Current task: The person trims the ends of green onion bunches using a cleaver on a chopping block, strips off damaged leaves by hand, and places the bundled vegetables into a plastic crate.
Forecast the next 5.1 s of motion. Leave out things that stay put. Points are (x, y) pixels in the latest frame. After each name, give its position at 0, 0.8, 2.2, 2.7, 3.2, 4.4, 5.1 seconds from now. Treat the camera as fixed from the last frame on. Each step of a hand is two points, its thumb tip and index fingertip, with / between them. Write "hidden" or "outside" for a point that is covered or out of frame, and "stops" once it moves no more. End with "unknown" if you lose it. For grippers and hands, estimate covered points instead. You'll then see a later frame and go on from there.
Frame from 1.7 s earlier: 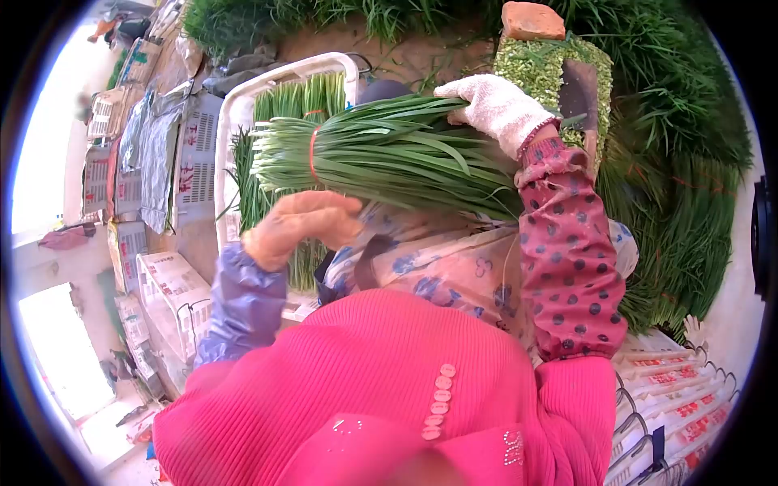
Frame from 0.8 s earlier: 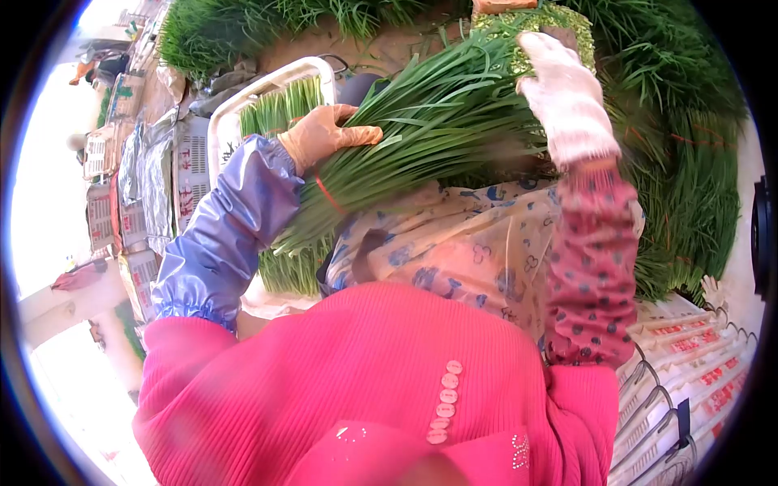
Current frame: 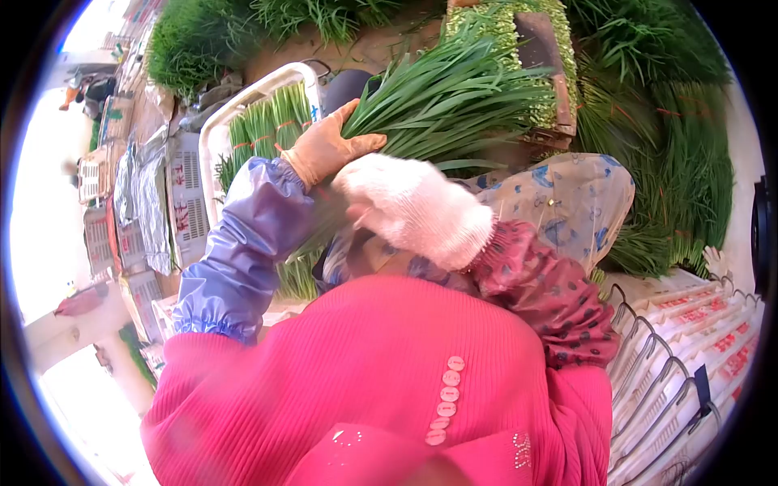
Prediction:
green onion bunch tied with a red band: (395, 125) (359, 126) (354, 109) (348, 102) (345, 109) (365, 101) (370, 107)
left hand: (383, 140)/(370, 105) (329, 128)/(330, 118) (323, 124)/(317, 117) (328, 121)/(319, 114) (332, 120)/(322, 112) (371, 101)/(357, 60) (378, 107)/(356, 67)
right hand: (359, 205)/(351, 187) (413, 121)/(417, 106) (432, 175)/(429, 161) (392, 110)/(391, 97) (386, 131)/(374, 122) (401, 169)/(400, 165) (502, 68)/(503, 60)

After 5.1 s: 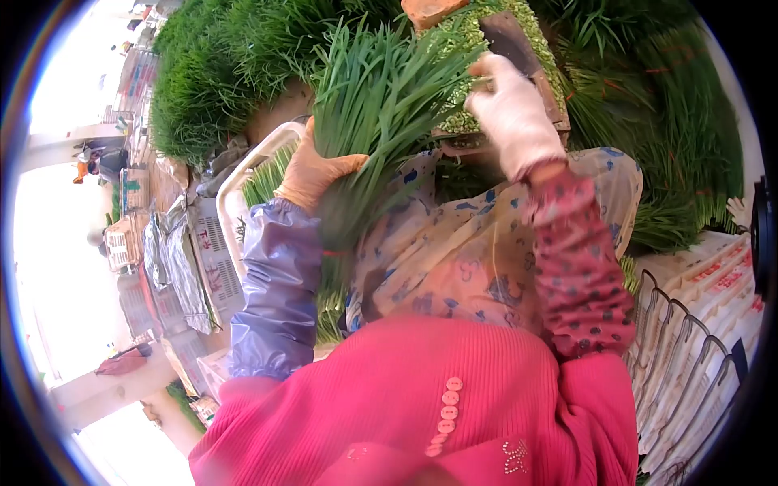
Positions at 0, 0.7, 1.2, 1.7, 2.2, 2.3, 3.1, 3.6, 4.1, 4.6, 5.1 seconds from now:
green onion bunch tied with a red band: (359, 158) (341, 155) (319, 153) (317, 160) (316, 163) (315, 163) (325, 161) (324, 161) (330, 164) stops
left hand: (364, 157)/(338, 121) (329, 157)/(322, 133) (294, 154)/(290, 128) (279, 153)/(275, 132) (282, 156)/(277, 134) (282, 155)/(278, 133) (287, 152)/(283, 131) (290, 149)/(285, 134) (287, 151)/(282, 136) (295, 146)/(285, 131) (303, 139)/(292, 131)
right hand: (468, 89)/(468, 81) (384, 201)/(361, 145) (411, 200)/(384, 146) (383, 192)/(377, 142) (361, 118)/(370, 101) (332, 164)/(336, 142) (353, 126)/(357, 111) (357, 147)/(358, 132) (360, 122)/(361, 107) (362, 141)/(356, 123) (378, 301)/(375, 301)

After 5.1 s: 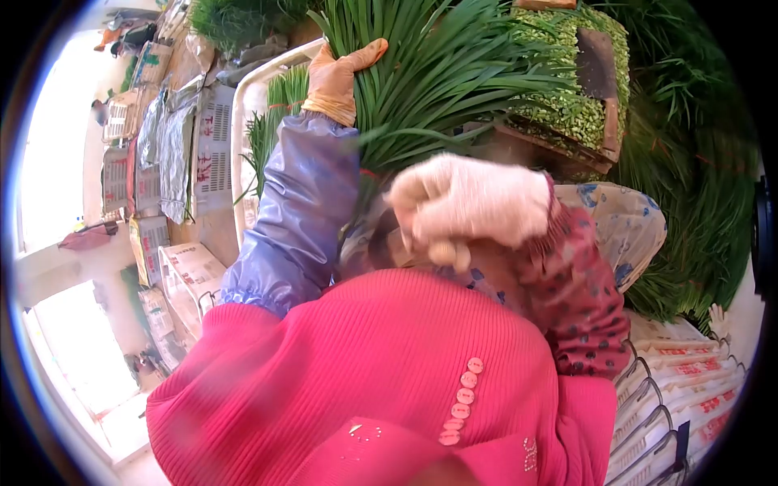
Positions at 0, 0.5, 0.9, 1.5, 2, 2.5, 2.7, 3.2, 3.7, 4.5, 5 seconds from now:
green onion bunch tied with a red band: (399, 83) (401, 79) (398, 80) (415, 80) (437, 108) (452, 124) (451, 122) (453, 129) (452, 131) (449, 123) (439, 128)
left hand: (381, 43)/(370, 32) (384, 44)/(378, 29) (379, 42)/(373, 31) (403, 50)/(401, 36) (380, 175)/(352, 74) (390, 212)/(366, 111) (391, 214)/(367, 114) (396, 217)/(371, 117) (396, 218)/(371, 118) (382, 194)/(352, 131) (398, 225)/(360, 132)
right hand: (415, 239)/(406, 238) (387, 163)/(395, 145) (415, 247)/(407, 229) (508, 85)/(500, 77) (540, 92)/(532, 92) (539, 106)/(540, 86) (520, 112)/(519, 88) (598, 93)/(607, 84) (525, 124)/(519, 106) (369, 239)/(364, 210) (494, 122)/(482, 102)

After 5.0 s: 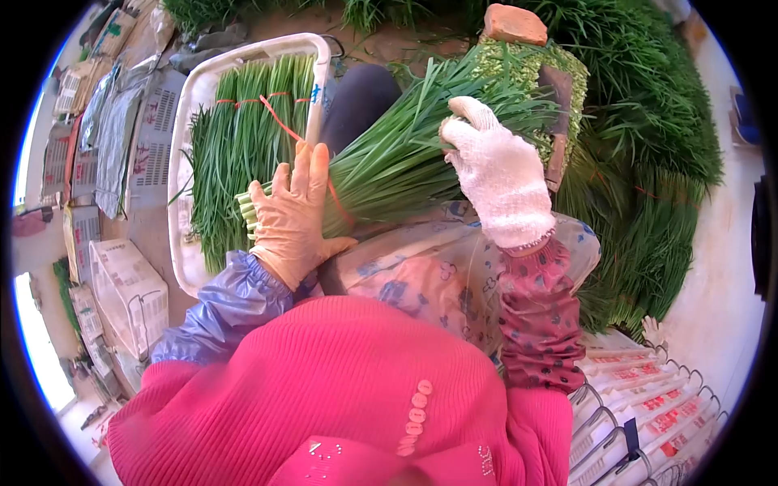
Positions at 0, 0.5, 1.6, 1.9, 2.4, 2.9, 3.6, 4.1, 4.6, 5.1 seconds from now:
green onion bunch tied with a red band: (399, 152) (385, 162) (385, 162) (389, 160) (393, 145) (387, 152) (398, 159) (405, 143) (417, 157) (400, 124)
left hand: (342, 243)/(316, 146) (341, 244)/(317, 144) (342, 238)/(312, 142) (346, 237)/(311, 141) (337, 229)/(306, 142) (347, 236)/(311, 142) (339, 235)/(310, 144) (336, 225)/(309, 143) (343, 245)/(330, 154) (329, 169)/(326, 61)
right hand: (455, 153)/(448, 133) (414, 154)/(400, 145) (397, 157)/(386, 142) (424, 301)/(411, 282) (365, 227)/(390, 210) (385, 215)/(389, 192) (486, 212)/(484, 210) (343, 225)/(359, 217) (488, 145)/(457, 137) (454, 115)/(442, 108)

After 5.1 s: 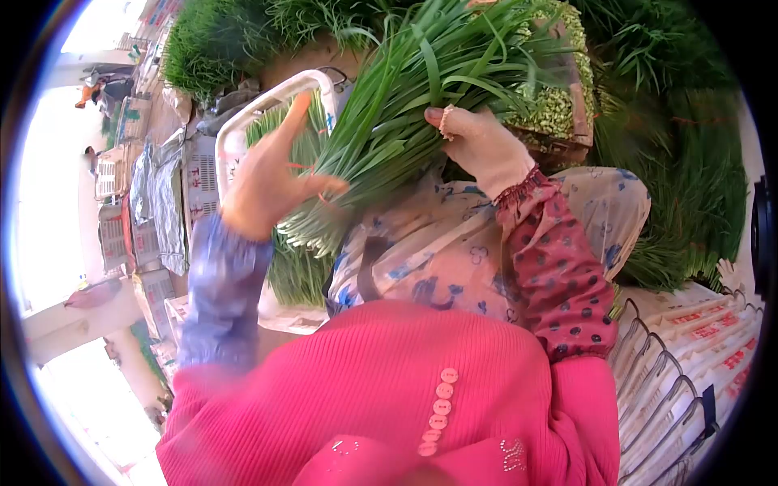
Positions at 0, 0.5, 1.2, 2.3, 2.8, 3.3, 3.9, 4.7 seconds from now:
green onion bunch tied with a red band: (389, 128) (398, 124) (404, 112) (362, 96) (371, 100) (372, 102) (371, 102) (392, 104)
left hand: (340, 187)/(305, 97) (384, 93)/(369, 84) (394, 102)/(370, 87) (314, 70)/(317, 66) (323, 69)/(325, 63) (322, 69)/(324, 64) (328, 71)/(327, 65) (354, 77)/(348, 67)
right hand: (435, 102)/(424, 99) (566, 125)/(568, 123) (440, 57)/(450, 46) (423, 144)/(418, 119) (437, 126)/(447, 61) (523, 65)/(537, 38) (445, 87)/(459, 67) (482, 48)/(493, 47)

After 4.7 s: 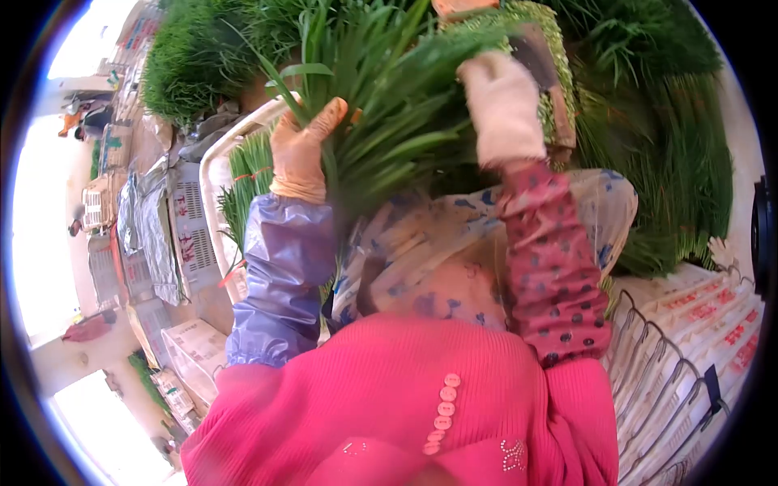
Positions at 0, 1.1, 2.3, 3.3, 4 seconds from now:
green onion bunch tied with a red band: (377, 128) (365, 109) (362, 156) (342, 129) (403, 114)
left hand: (337, 104)/(331, 92) (338, 100)/(329, 59) (332, 254)/(306, 217) (318, 146)/(367, 58) (433, 140)/(379, 54)
right hand: (464, 64)/(475, 61) (414, 146)/(404, 85) (429, 196)/(419, 142) (358, 141)/(325, 91) (452, 193)/(420, 38)

